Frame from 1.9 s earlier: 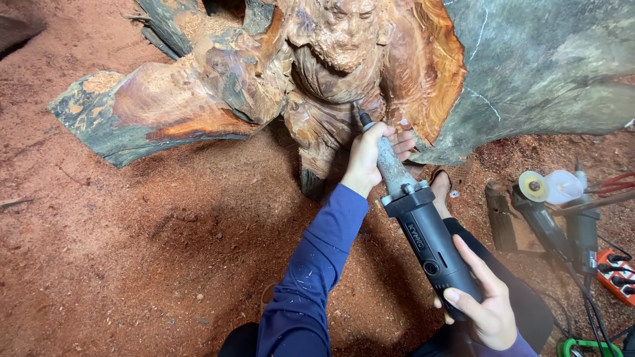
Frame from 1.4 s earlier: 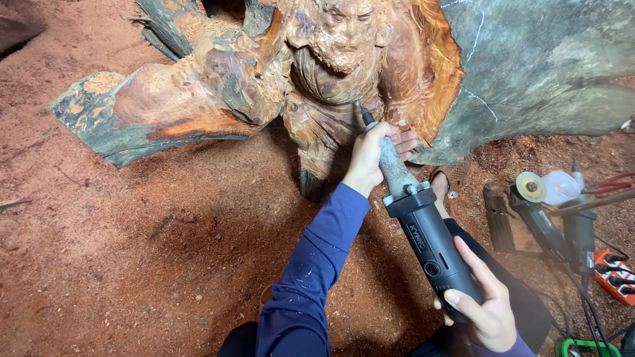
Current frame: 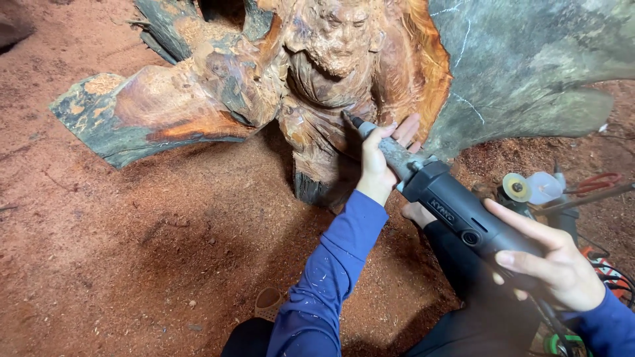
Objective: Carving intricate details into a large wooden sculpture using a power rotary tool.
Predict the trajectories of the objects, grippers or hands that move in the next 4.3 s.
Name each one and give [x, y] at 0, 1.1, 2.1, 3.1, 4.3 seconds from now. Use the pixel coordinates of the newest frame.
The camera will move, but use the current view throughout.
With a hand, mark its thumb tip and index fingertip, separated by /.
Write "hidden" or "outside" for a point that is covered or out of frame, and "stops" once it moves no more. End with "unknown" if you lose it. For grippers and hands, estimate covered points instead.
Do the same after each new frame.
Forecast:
black and silver rotary grinder: [444, 196] [447, 196] [450, 196] [456, 199] [418, 227]
left hand: [387, 128]/[408, 115] [392, 128]/[393, 133] [401, 129]/[407, 126] [409, 127]/[418, 118] [409, 144]/[417, 140]
right hand: [503, 262]/[487, 204] [503, 260]/[491, 199] [504, 264]/[495, 204] [511, 270]/[501, 210] [436, 307]/[444, 244]

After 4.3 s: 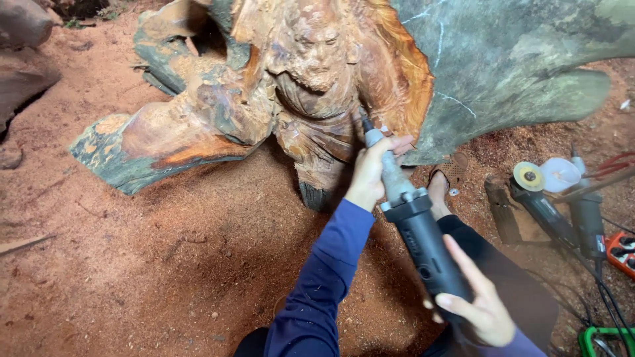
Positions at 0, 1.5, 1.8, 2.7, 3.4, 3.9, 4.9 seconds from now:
black and silver rotary grinder: [415, 224] [399, 228] [386, 238] [430, 198] [435, 193] [436, 189] [430, 190]
left hand: [397, 144]/[407, 138] [372, 158]/[391, 146] [373, 162]/[387, 157] [393, 124]/[409, 111] [391, 120]/[409, 110] [387, 120]/[408, 107] [388, 118]/[408, 113]
right hand: [440, 303]/[444, 239] [426, 304]/[428, 240] [405, 314]/[404, 244] [485, 283]/[470, 215] [498, 273]/[473, 202] [508, 262]/[476, 196] [493, 265]/[469, 198]

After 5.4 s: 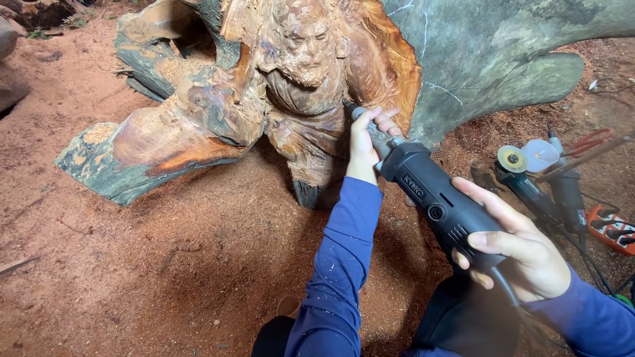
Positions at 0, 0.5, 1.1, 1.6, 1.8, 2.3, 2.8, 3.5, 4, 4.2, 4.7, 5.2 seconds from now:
black and silver rotary grinder: [417, 176] [415, 177] [413, 179] [413, 183] [412, 185] [410, 188] [410, 193] [408, 198] [408, 203] [395, 227] [345, 209] [349, 204]
left hand: [376, 108]/[395, 104] [379, 107]/[399, 105] [380, 108]/[400, 107] [381, 109]/[399, 108] [382, 112]/[399, 109] [382, 115]/[397, 111] [382, 119]/[397, 114] [382, 123]/[398, 115] [386, 128]/[398, 114] [387, 158]/[401, 146] [360, 151]/[356, 142] [359, 144]/[358, 145]
right hand: [479, 244]/[455, 183] [472, 246]/[452, 184] [466, 251]/[450, 189] [464, 255]/[449, 194] [462, 257]/[448, 196] [458, 262]/[447, 202] [455, 267]/[445, 210] [449, 271]/[440, 217] [441, 276]/[436, 223] [414, 295]/[404, 233] [342, 269]/[336, 238] [348, 261]/[340, 232]

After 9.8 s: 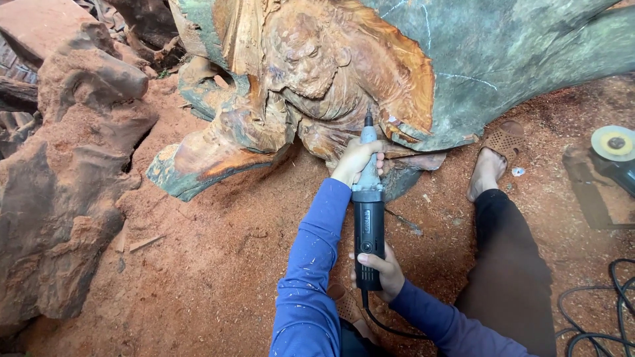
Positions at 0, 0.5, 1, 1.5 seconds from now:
left hand: [381, 147]/[382, 149] [378, 150]/[378, 150] [375, 154]/[376, 156] [370, 156]/[371, 157]
right hand: [364, 260]/[361, 237] [360, 263]/[359, 241] [357, 266]/[355, 242] [353, 269]/[353, 245]

